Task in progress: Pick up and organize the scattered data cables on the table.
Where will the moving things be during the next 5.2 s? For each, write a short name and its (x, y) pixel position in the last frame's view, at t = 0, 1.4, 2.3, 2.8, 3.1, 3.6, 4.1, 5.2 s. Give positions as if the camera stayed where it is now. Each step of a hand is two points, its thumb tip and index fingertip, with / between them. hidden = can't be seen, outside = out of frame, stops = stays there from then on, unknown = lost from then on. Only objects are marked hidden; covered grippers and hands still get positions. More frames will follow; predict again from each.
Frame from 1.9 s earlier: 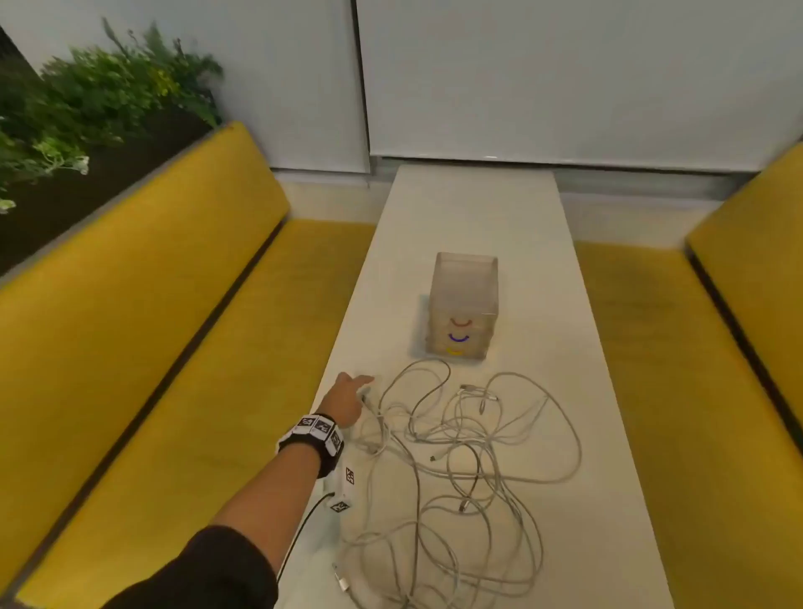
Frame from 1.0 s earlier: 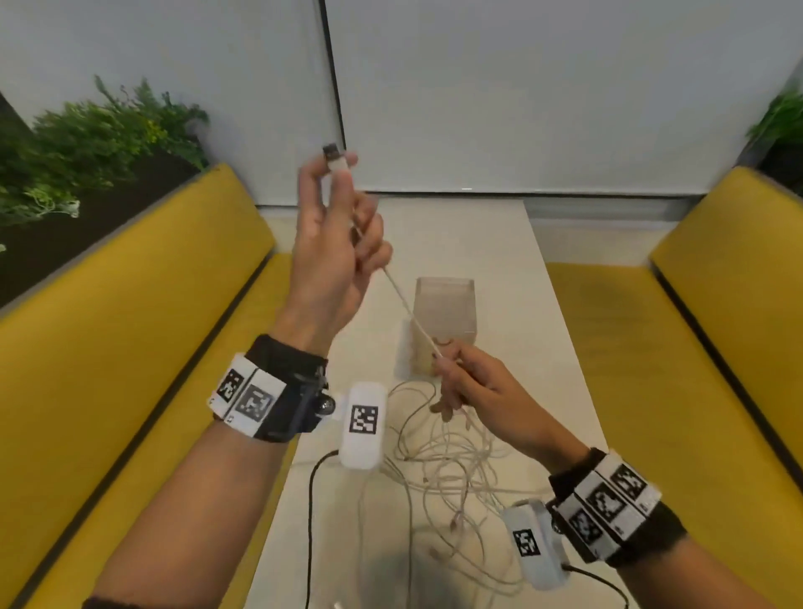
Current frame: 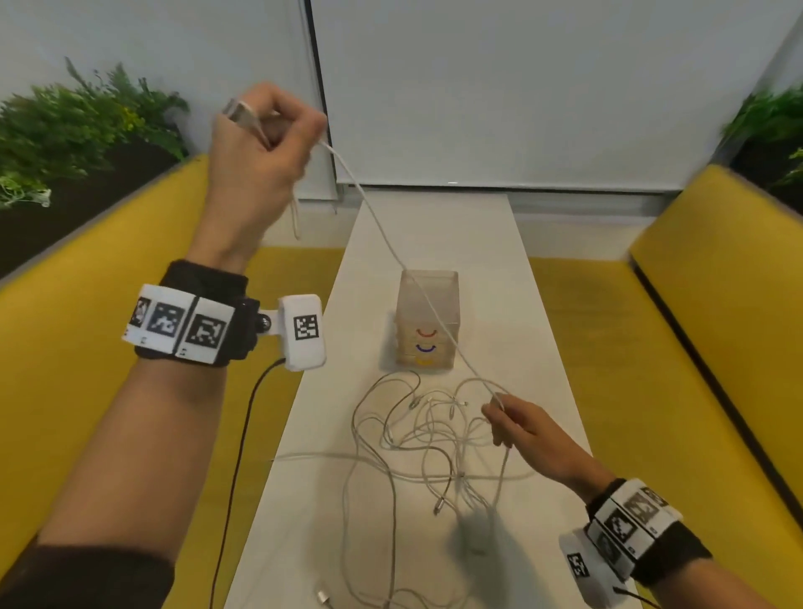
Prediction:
bunch of white data cables: (427, 439) (426, 444) (445, 423) (443, 411) (456, 407) (438, 417) (445, 422) (452, 444)
left hand: (321, 115)/(314, 127) (378, 338)/(377, 345) (356, 202)/(375, 212) (348, 136)/(342, 145) (464, 298)/(443, 325) (209, 90)/(245, 140) (394, 203)/(371, 220) (326, 161)/(337, 193)
right hand: (484, 406)/(497, 433) (445, 381)/(446, 382) (424, 247)/(410, 287) (484, 329)/(507, 346) (477, 275)/(476, 292) (505, 322)/(525, 349) (597, 334)/(601, 336) (598, 279)/(614, 332)

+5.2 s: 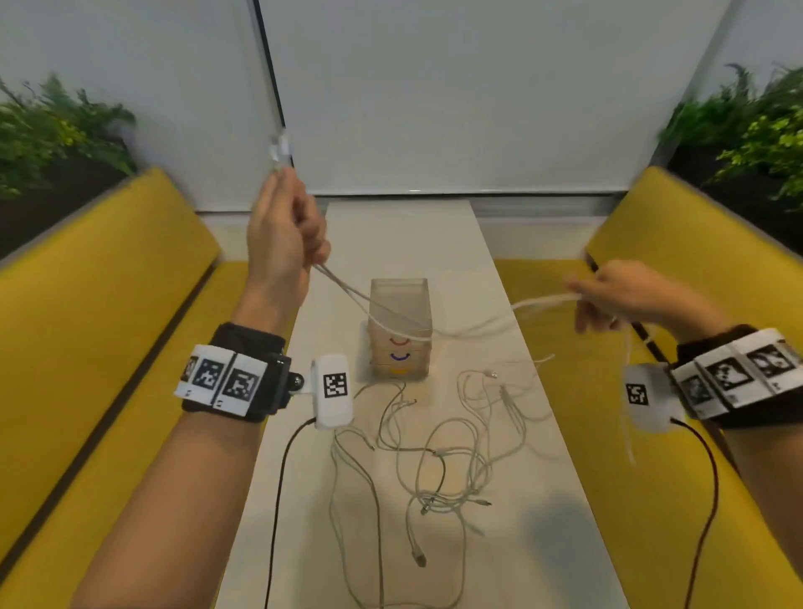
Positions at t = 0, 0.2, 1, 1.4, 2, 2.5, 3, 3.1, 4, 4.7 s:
bunch of white data cables: (433, 452) (438, 452) (453, 428) (464, 425) (452, 419) (442, 419) (444, 421) (448, 423) (425, 406) (425, 414)
left hand: (287, 175)/(301, 207) (371, 243)/(390, 261) (421, 303)/(407, 322) (485, 312)/(492, 307) (375, 219)/(391, 241) (404, 209)/(391, 222) (474, 308)/(477, 308) (452, 275)/(474, 293) (299, 136)/(345, 150) (266, 125)/(322, 149)
right hand: (560, 279)/(578, 329) (536, 371)/(535, 379) (508, 388)/(520, 395) (483, 333)/(491, 337) (467, 333)/(463, 356) (451, 369)/(482, 391) (449, 342)/(466, 357) (440, 364)/(469, 369) (455, 404)/(481, 414) (494, 401)/(497, 409)

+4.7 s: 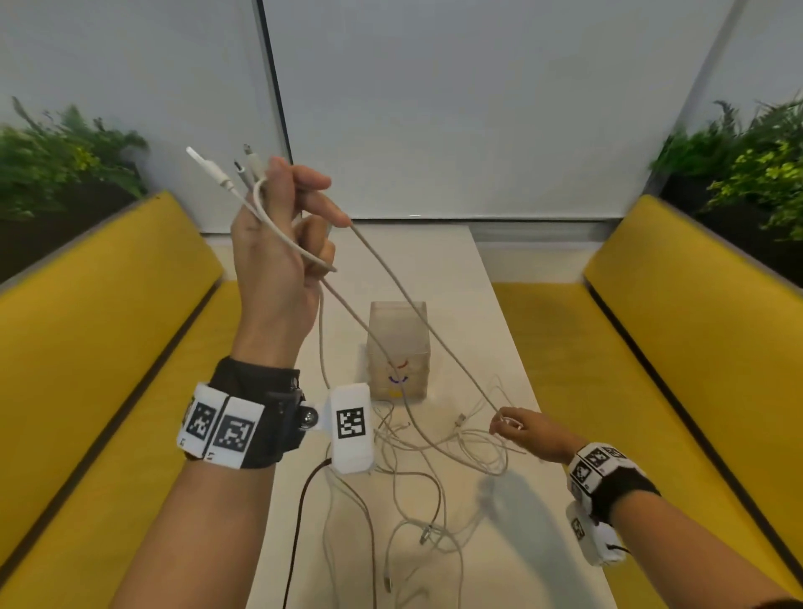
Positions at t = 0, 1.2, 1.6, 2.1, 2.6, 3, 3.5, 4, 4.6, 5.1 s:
bunch of white data cables: (420, 439) (415, 467) (411, 447) (390, 448) (393, 454) (417, 460) (415, 456) (419, 468) (396, 465) (377, 492)
left hand: (272, 165)/(324, 188) (352, 216)/(382, 235) (257, 147)/(306, 167) (162, 120)/(214, 160) (278, 153)/(319, 189) (425, 331)/(441, 332) (382, 275)/(392, 296) (370, 278)/(378, 290) (283, 233)/(308, 266) (280, 313)/(281, 350)
right hand: (491, 426)/(494, 434) (489, 432)/(476, 372) (413, 416)/(438, 436) (462, 437)/(478, 438) (484, 458)/(477, 413) (462, 341)/(441, 290) (393, 342)/(401, 357) (397, 358)/(412, 384) (433, 419)/(430, 475) (448, 476)/(434, 481)

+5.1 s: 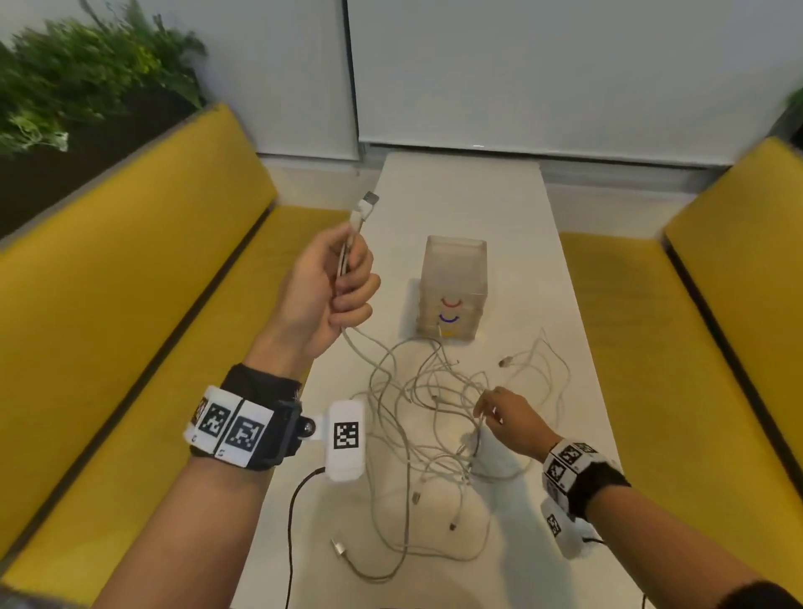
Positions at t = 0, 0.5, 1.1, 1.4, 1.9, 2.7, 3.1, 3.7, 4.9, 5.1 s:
bunch of white data cables: (427, 421) (422, 411) (463, 403) (465, 399) (473, 399) (455, 387) (454, 383) (466, 391) (477, 398) (473, 387)
left hand: (350, 227)/(349, 266) (377, 264)/(393, 286) (464, 267)/(476, 275) (379, 196)/(410, 221) (529, 303)/(516, 301) (291, 94)/(309, 138) (269, 106)/(294, 147) (419, 219)/(422, 241) (501, 304)/(509, 309) (442, 266)/(459, 293)
right hand: (492, 417)/(478, 419) (473, 384)/(474, 386) (467, 284)/(462, 286) (472, 296)/(480, 303) (499, 288)/(501, 282) (586, 334)/(599, 390) (589, 380)/(600, 436) (555, 369)/(541, 369) (495, 321)/(494, 324) (482, 332)/(492, 345)

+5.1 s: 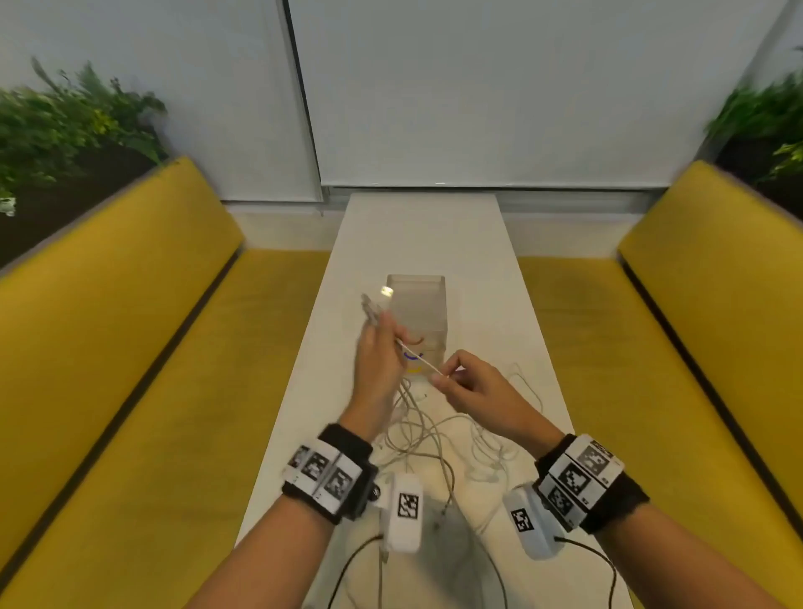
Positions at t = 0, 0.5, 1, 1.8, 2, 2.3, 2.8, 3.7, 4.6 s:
bunch of white data cables: (427, 433) (405, 432) (379, 462) (403, 442) (397, 413) (394, 401) (412, 431) (356, 448) (354, 453)
left hand: (387, 312)/(406, 337) (216, 215)/(244, 239) (328, 291)/(328, 306) (400, 314)/(406, 337) (334, 248)/(349, 268) (299, 193)/(307, 204) (416, 303)/(406, 324) (116, 133)/(149, 176) (289, 250)/(300, 268)
right hand: (432, 375)/(444, 386) (498, 406)/(528, 437) (426, 402)/(438, 427) (403, 372)/(400, 368) (416, 375)/(441, 398) (457, 369)/(477, 390) (436, 369)/(440, 379) (502, 389)/(525, 418) (468, 430)/(474, 428)

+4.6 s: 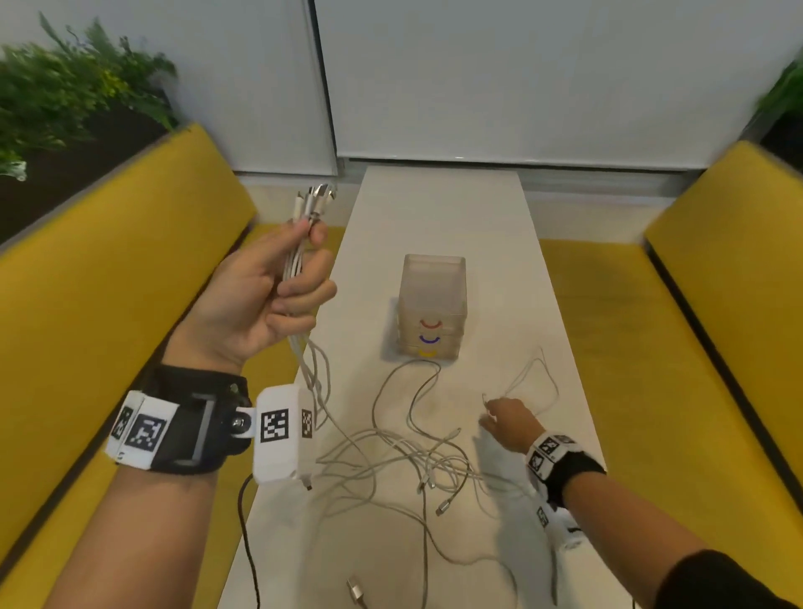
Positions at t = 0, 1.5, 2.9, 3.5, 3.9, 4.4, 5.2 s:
bunch of white data cables: (376, 446) (343, 427) (357, 436) (383, 432) (432, 425) (324, 359) (421, 310)
left hand: (310, 225)/(323, 245) (45, 151)/(68, 180) (304, 237)/(306, 245) (366, 285)/(351, 290) (442, 307)/(452, 297) (81, 122)/(121, 131) (417, 138)/(415, 204)
right hand: (485, 417)/(490, 415) (527, 373)/(566, 394) (473, 506)/(445, 502) (457, 421)/(447, 423) (440, 278)/(448, 260) (498, 429)/(542, 449) (360, 348)/(390, 270)

